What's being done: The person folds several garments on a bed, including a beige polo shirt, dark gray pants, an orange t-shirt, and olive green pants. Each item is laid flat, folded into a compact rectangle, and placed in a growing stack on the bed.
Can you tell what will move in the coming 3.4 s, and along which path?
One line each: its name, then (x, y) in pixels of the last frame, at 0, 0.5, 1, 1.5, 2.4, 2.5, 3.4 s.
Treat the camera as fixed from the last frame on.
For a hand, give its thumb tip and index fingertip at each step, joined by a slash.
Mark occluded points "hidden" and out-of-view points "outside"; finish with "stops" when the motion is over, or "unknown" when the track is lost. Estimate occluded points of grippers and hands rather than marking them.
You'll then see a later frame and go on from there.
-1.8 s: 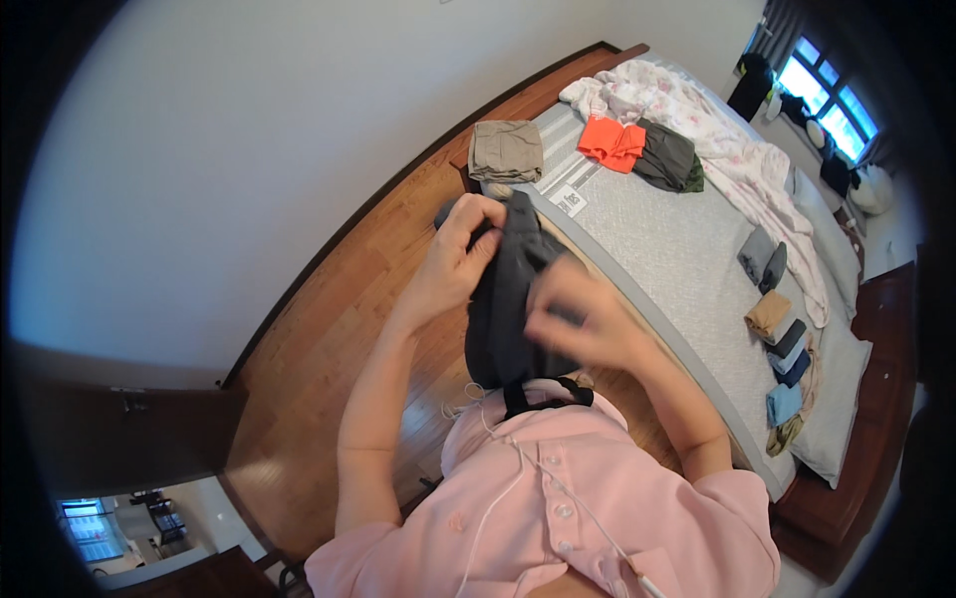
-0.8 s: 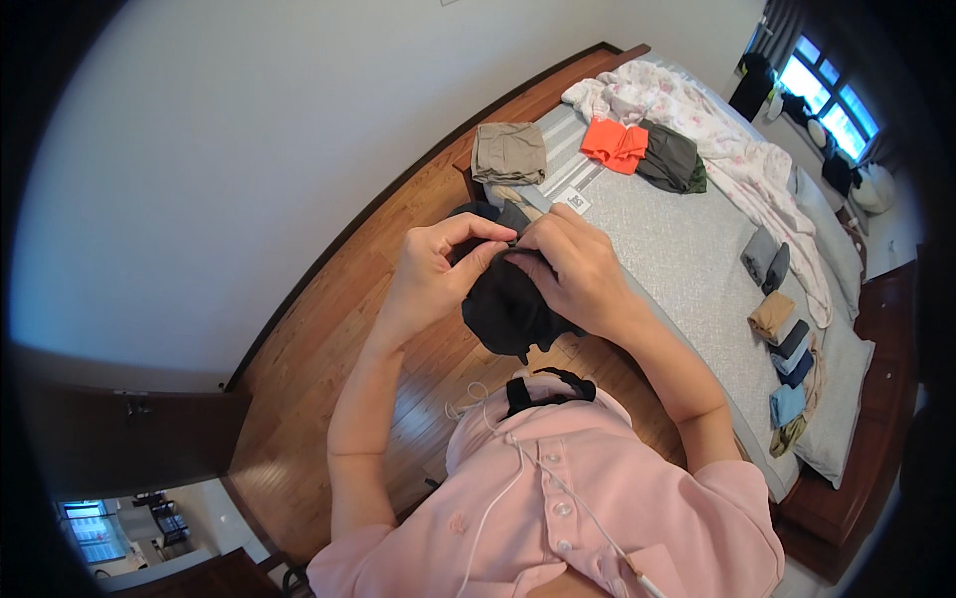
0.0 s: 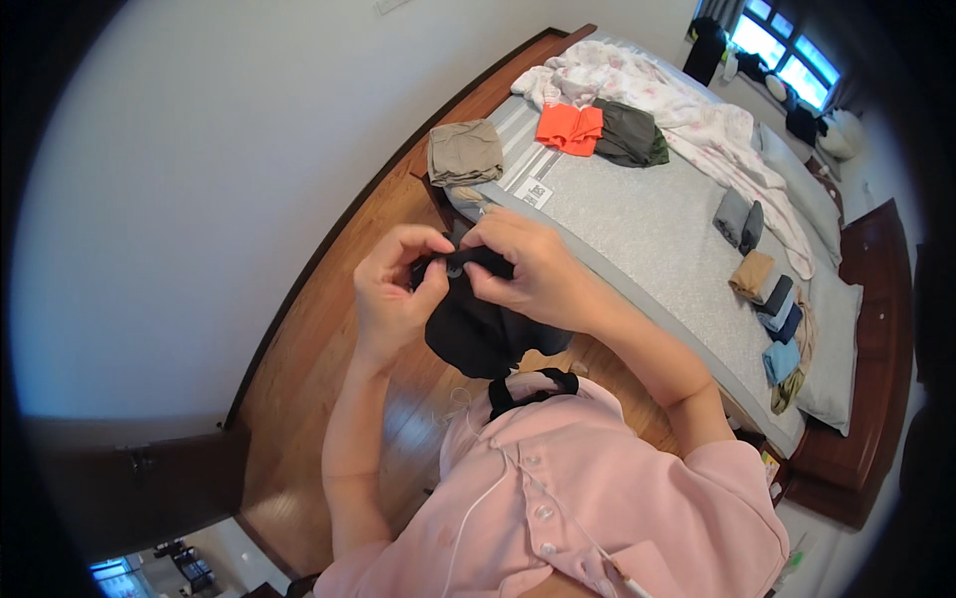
dark gray pants: (478, 321) (473, 326) (479, 328) (493, 328) (440, 207) (433, 198) (444, 233)
left hand: (446, 262)/(445, 243) (440, 278)/(415, 245) (461, 311)/(436, 250) (468, 315)/(466, 278) (252, 195)/(254, 185) (244, 189)/(248, 177) (278, 246)/(293, 244)
right hand: (473, 275)/(475, 254) (464, 283)/(478, 269) (464, 278)/(480, 263) (502, 302)/(511, 279) (609, 115)/(610, 108) (603, 104)/(604, 97) (579, 127)/(579, 122)

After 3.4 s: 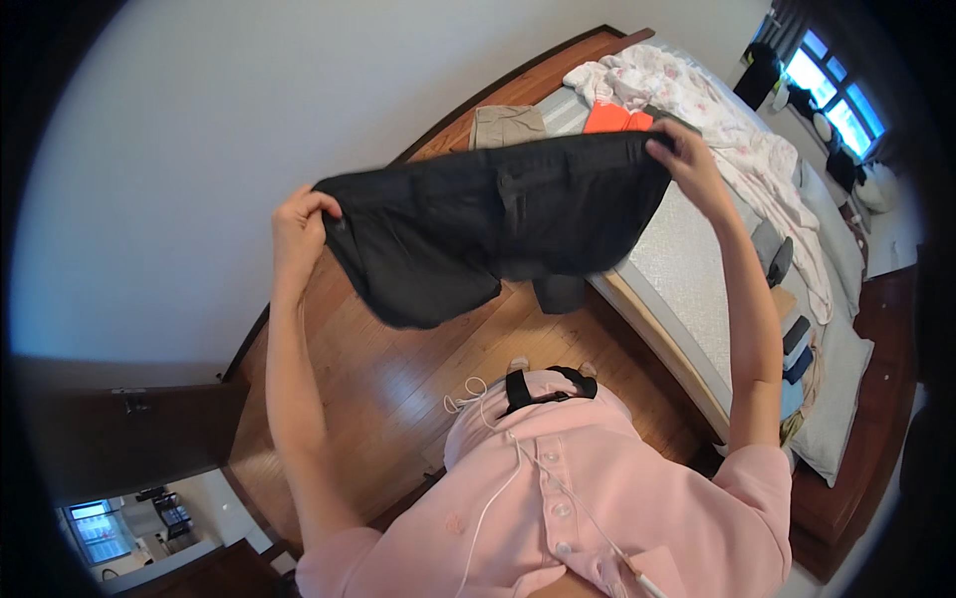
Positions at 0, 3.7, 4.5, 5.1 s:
dark gray pants: (496, 221) (489, 138) (671, 300) (678, 298)
right hand: (647, 138)/(647, 132) (673, 301)/(669, 304) (733, 435)/(733, 434) (753, 420)/(745, 431)

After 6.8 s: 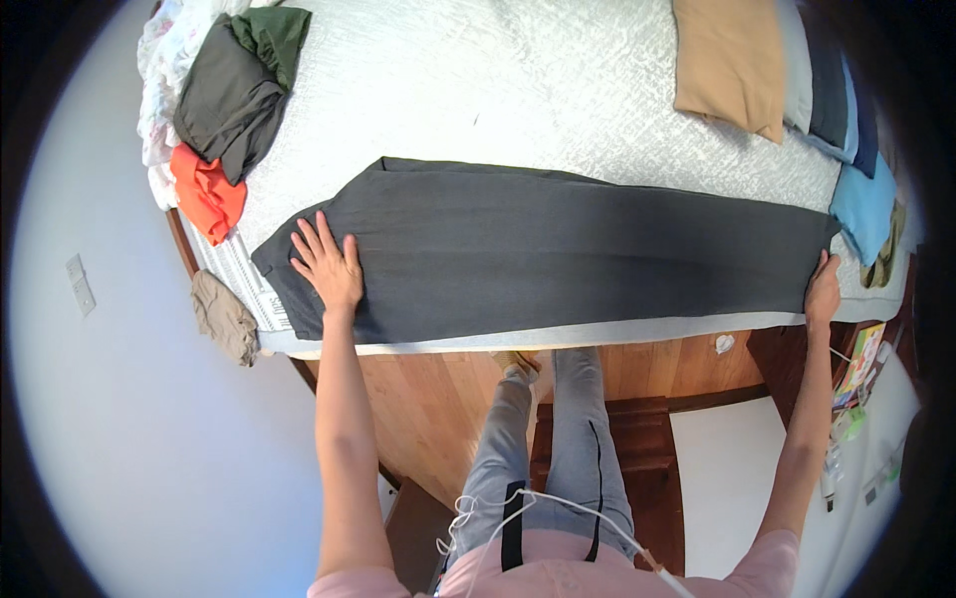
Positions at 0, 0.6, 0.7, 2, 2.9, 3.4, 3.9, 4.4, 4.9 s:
dark gray pants: (538, 251) (543, 252) (545, 255) (550, 258) (379, 257) (394, 266) (378, 277) (367, 285) (396, 266)
left hand: (350, 235)/(318, 214) (383, 212)/(389, 197) (385, 248)/(393, 236) (450, 253)/(425, 210) (477, 354)/(475, 327) (319, 268)/(313, 275) (290, 314)/(281, 308) (315, 432)/(302, 435) (290, 288)/(287, 283)
right hand: (821, 253)/(828, 263) (818, 260)/(820, 265) (817, 260)/(819, 266) (877, 327)/(879, 294) (310, 301)/(296, 265) (497, 245)/(482, 201) (493, 213)/(458, 167) (392, 239)/(417, 240) (541, 165)/(561, 165)

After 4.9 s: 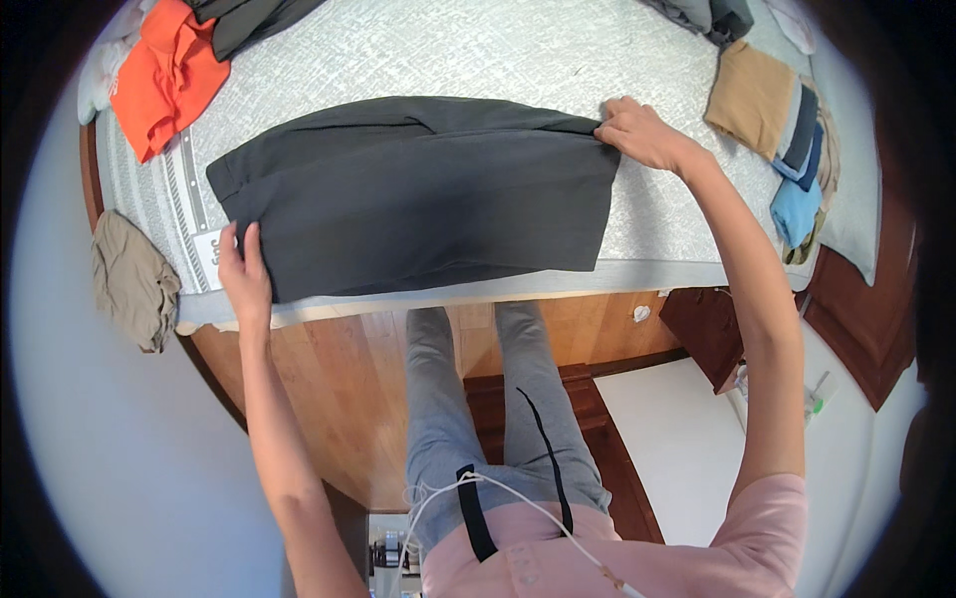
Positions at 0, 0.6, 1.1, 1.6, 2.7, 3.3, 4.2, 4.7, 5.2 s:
dark gray pants: (426, 197) (414, 195) (402, 201) (394, 202) (393, 199) (412, 197) (400, 200) (448, 194) (481, 192)
left hand: (249, 224)/(239, 221) (265, 211)/(270, 206) (304, 347)/(299, 318) (257, 207)/(260, 217) (261, 235)/(258, 222) (386, 137)/(380, 117) (273, 241)/(254, 217) (351, 229)/(310, 160) (449, 226)/(448, 144)
right hand: (600, 128)/(602, 133) (538, 143)/(541, 123) (476, 146)/(480, 131) (477, 138)/(498, 136) (443, 154)/(442, 107) (578, 269)/(567, 226) (351, 210)/(343, 146) (370, 232)/(358, 178) (415, 294)/(411, 261)

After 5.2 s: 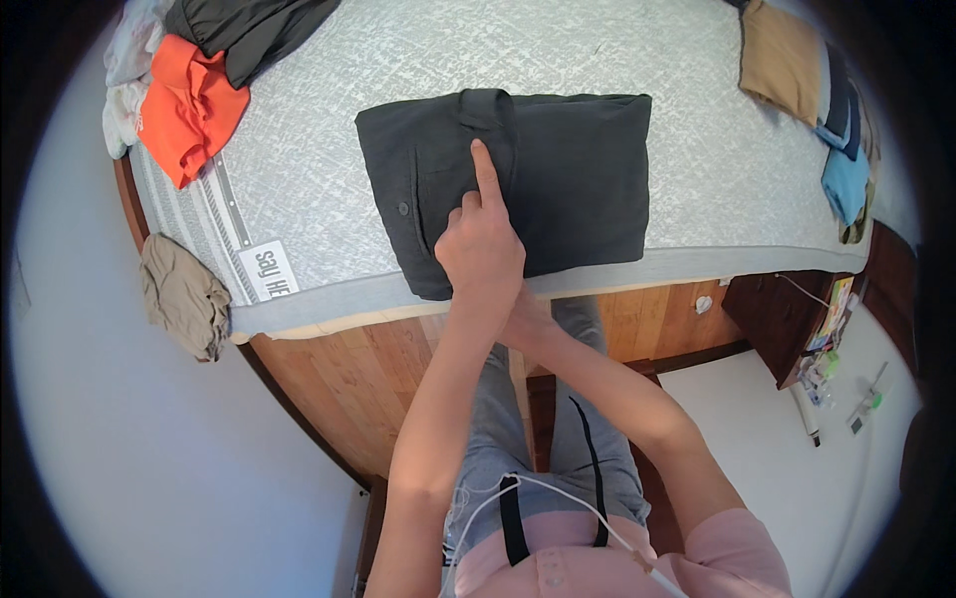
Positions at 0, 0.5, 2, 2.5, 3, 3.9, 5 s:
dark gray pants: (515, 187) (518, 181) (438, 170) (429, 195) (433, 194) (449, 183) (439, 181)
left hand: (489, 224)/(474, 141) (450, 226)/(431, 136) (446, 195)/(436, 174) (487, 265)/(470, 279) (497, 273)/(487, 291) (521, 254)/(510, 255) (523, 228)/(479, 200)
right hand: (462, 295)/(455, 262) (624, 179)/(658, 156) (470, 209)/(469, 201) (437, 186)/(422, 161) (489, 254)/(471, 237) (489, 195)/(456, 176) (513, 129)/(516, 128)

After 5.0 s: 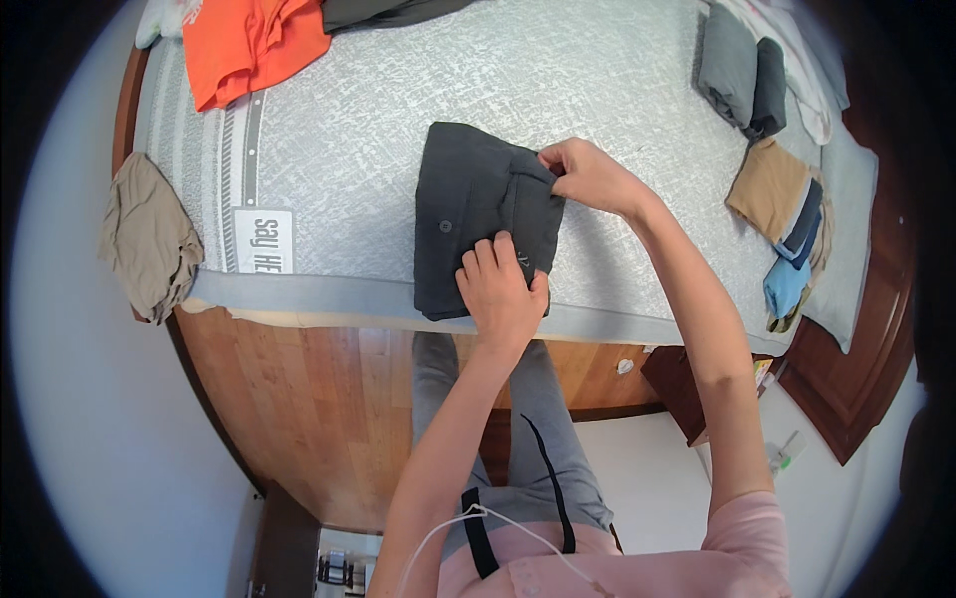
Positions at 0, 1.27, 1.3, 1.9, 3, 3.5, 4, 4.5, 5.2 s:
dark gray pants: (485, 212) (420, 215) (395, 212) (255, 208) (255, 208) (255, 208) (255, 208) (255, 208) hidden
left hand: (532, 273)/(506, 239) (231, 270)/(225, 273) (202, 267)/(205, 278) (210, 282)/(187, 296) unknown
right hand: (558, 189)/(559, 189) (454, 234)/(470, 206) (432, 233)/(450, 201) outside unknown

